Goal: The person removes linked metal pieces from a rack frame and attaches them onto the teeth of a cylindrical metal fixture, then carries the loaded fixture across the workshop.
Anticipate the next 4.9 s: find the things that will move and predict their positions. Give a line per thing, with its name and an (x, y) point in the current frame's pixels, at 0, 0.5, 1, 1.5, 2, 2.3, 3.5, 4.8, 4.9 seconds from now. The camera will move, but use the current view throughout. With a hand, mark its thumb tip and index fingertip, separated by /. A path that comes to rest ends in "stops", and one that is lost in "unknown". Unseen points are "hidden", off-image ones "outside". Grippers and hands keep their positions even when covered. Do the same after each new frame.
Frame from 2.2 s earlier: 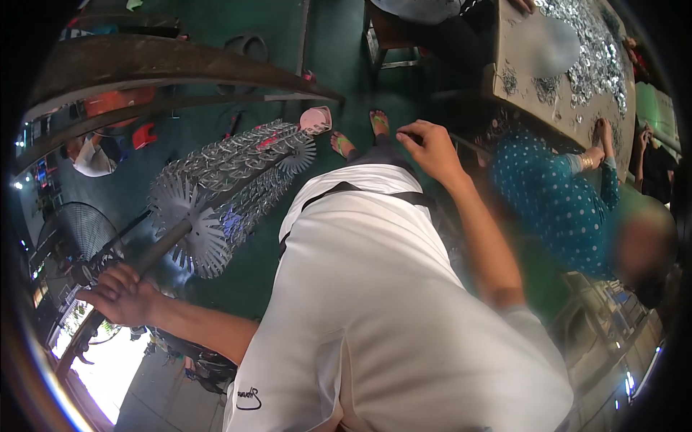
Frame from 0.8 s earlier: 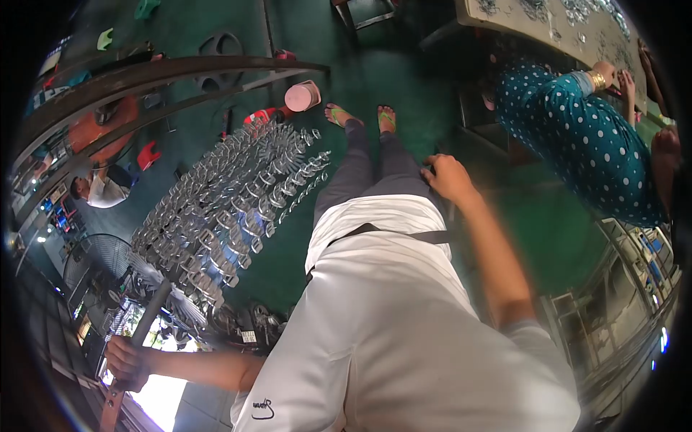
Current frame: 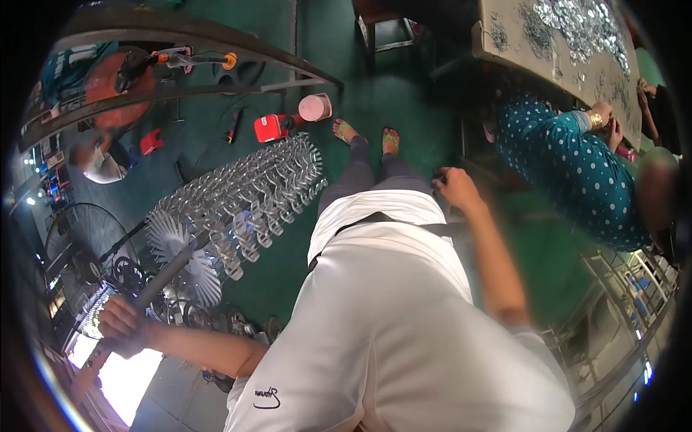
cylindrical toothed metal fixture with handle: (214, 225) (190, 234) (181, 231) (183, 260) (186, 299) (176, 300) (101, 229) (105, 182) (106, 179)
left hand: (100, 344)/(122, 341) (71, 323)/(96, 330) (55, 344)/(74, 351) (81, 351)/(101, 356) (133, 330)/(155, 335) (150, 305)/(167, 313) (89, 221)/(99, 231) (87, 189)/(82, 180) (94, 181)/(98, 176)
right hand: (437, 182)/(441, 177) (436, 158)/(439, 149) (433, 173)/(437, 164) (434, 183)/(437, 174) (424, 182)/(428, 174) (350, 202)/(355, 193) (107, 188)/(103, 176) (94, 163)/(101, 172) (94, 158)/(102, 165)

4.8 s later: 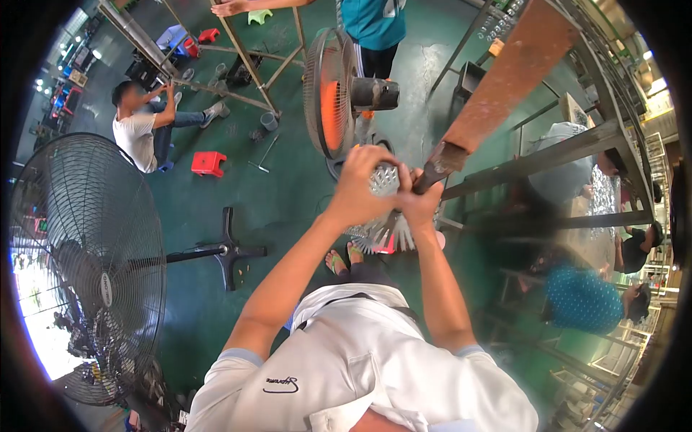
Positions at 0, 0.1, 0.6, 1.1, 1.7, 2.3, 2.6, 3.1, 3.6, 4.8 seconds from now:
cylindrical toothed metal fixture with handle: (389, 205) (390, 202) (399, 173) (400, 128) (411, 100) (433, 59) (437, 40) (432, 9) outside outside
left hand: (409, 194)/(393, 166) (361, 182)/(351, 178) (279, 291)/(282, 302) (254, 215)/(249, 226) (233, 105)/(225, 108) (265, 65)/(258, 67) (287, 46)/(280, 48) outside outside outside
right hand: (400, 165)/(408, 190) (410, 160)/(417, 185) (431, 136)/(426, 156) (443, 104)/(437, 119) (459, 86)/(452, 96) (470, 52)/(463, 59) (469, 33)/(462, 40) (459, 6)/(451, 10) outside outside

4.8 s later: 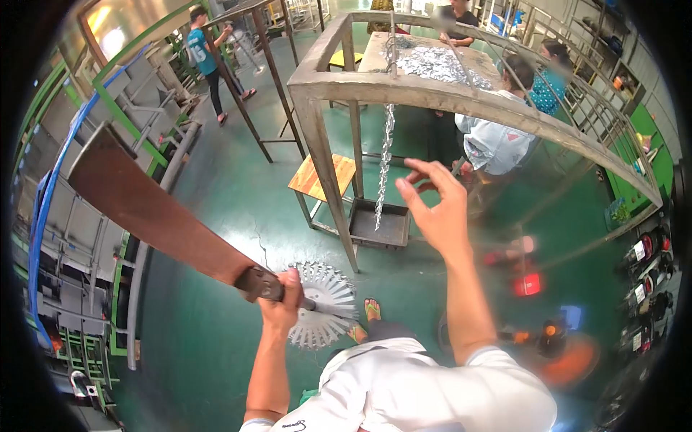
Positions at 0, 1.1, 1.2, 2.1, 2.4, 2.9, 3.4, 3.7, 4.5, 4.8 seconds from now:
cylindrical toothed metal fixture with handle: (316, 306) (216, 173) (216, 164) (230, 94) (237, 105) (240, 111) (230, 109) (229, 111) (214, 126) (213, 132)
left hand: (291, 269)/(295, 299) (189, 135)/(190, 156) (190, 125)/(191, 146) (225, 61)/(220, 78) (227, 70)/(224, 84) (224, 78)/(220, 93) (219, 78)/(216, 95) (216, 80)/(213, 96) (193, 99)/(192, 115) (189, 105)/(188, 119)
right hand: (404, 184)/(410, 165) (265, 188)/(266, 182) (267, 180)/(269, 174) (308, 119)/(313, 119) (334, 92)/(342, 92) (375, 37)/(390, 39) (379, 38)/(388, 43) (380, 42)/(388, 46) (365, 46)/(374, 55) (382, 61)/(390, 66)

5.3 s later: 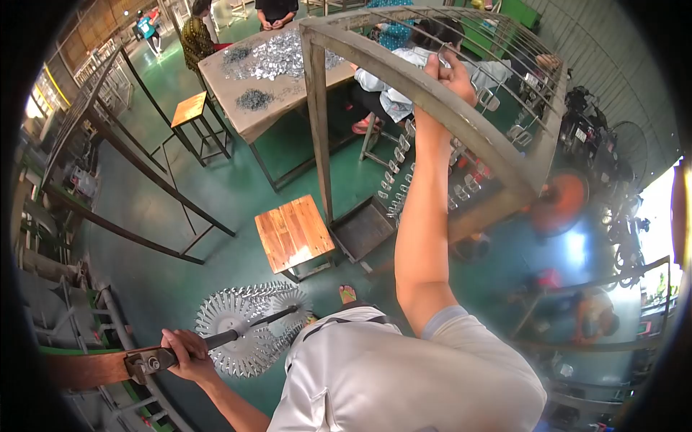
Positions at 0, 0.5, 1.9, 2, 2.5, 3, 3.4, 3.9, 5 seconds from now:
cylindrical toothed metal fixture with handle: (244, 330) (238, 331) (193, 316) (191, 317) (197, 319) (219, 318) (228, 318) (233, 316) (229, 321)
string of linked metal buckles: (400, 153) (397, 148) (284, 297) (280, 298) (275, 293) hidden hidden hidden hidden
string of linked metal buckles: (402, 176) (402, 176) (402, 176) (402, 176) (402, 176) (402, 176) (402, 176) (402, 176) (416, 173)
left hand: (163, 332)/(185, 349) (164, 329)/(184, 345) (137, 323)/(163, 343) (135, 327)/(162, 347) (140, 327)/(165, 345) (137, 328)/(163, 347) (133, 328)/(158, 350) (131, 325)/(153, 345) (135, 324)/(159, 344)
right hand: (433, 59)/(446, 58) (417, 47)/(424, 49) (262, 302)/(258, 296) (257, 304)/(252, 298) (256, 301)/(250, 295) (263, 287)/(260, 280) (309, 220)/(308, 214) (366, 176)/(370, 170) (467, 74)/(474, 76)

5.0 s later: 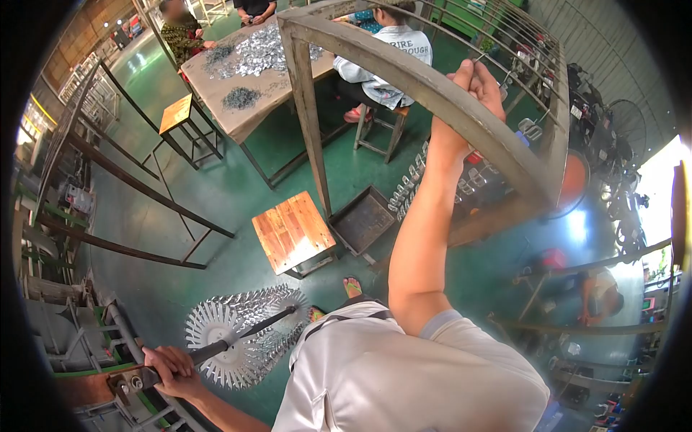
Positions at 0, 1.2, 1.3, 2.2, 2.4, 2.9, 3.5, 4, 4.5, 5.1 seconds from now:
cylindrical toothed metal fixture with handle: (236, 339) (212, 344) (211, 345) (212, 350) (214, 350) (229, 346) (227, 351) (228, 358) (233, 356) (238, 340)
string of linked metal buckles: (415, 171) (281, 266) (274, 279) (242, 324) (243, 326) hidden hidden hidden hidden hidden
string of linked metal buckles: (391, 200) (391, 200) (391, 200) (391, 200) (391, 200) (391, 200) (391, 200) (391, 200) (391, 200) (474, 157)
left hand: (144, 354)/(170, 370) (136, 357)/(167, 375) (136, 357)/(167, 375) (138, 371)/(169, 385) (141, 369)/(170, 383) (144, 383)/(170, 397) (141, 392)/(167, 407) (147, 401)/(171, 416) (158, 401)/(174, 415) (160, 368)/(175, 380)
right hand: (467, 64)/(473, 65) (336, 231)/(335, 222) (320, 253)/(317, 244) (256, 326)/(248, 320) (256, 327)/(247, 321) (281, 287)/(276, 281) (349, 272)/(349, 272) (352, 271)/(352, 269) (351, 266)/(352, 261) (464, 85)/(479, 83)

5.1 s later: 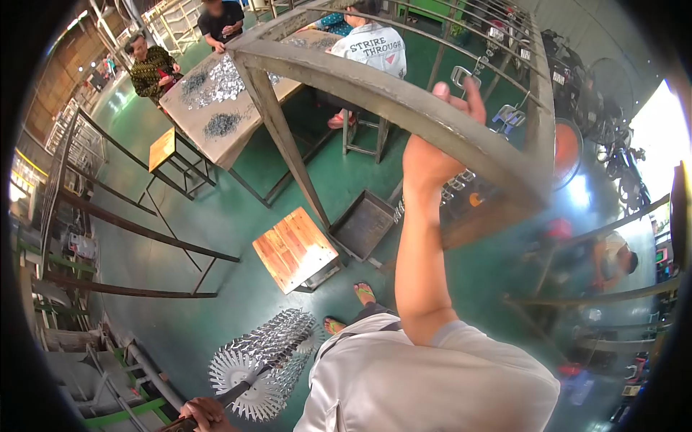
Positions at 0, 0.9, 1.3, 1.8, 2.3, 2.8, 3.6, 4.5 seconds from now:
cylindrical toothed metal fixture with handle: (255, 374) (251, 358) (241, 359) (231, 360) (232, 362) (233, 361) (257, 353) (233, 357)
string of linked metal buckles: (460, 173) (385, 179) (330, 222) (292, 298) (276, 331) (276, 335) hidden hidden
string of linked metal buckles: (416, 227) (416, 227) (416, 227) (416, 227) (416, 227) (416, 227) (517, 136) (424, 190)
left hand: (187, 411)/(204, 419) (189, 383)/(199, 394) (181, 381)/(201, 395) (156, 367)/(184, 387) stops
right hand: (438, 89)/(455, 83) (439, 70)/(437, 65) (362, 166)/(370, 160) (311, 285)/(309, 278) (288, 340)/(282, 333) (285, 339)/(279, 333) (485, 123)/(510, 116) (465, 100)/(459, 96)

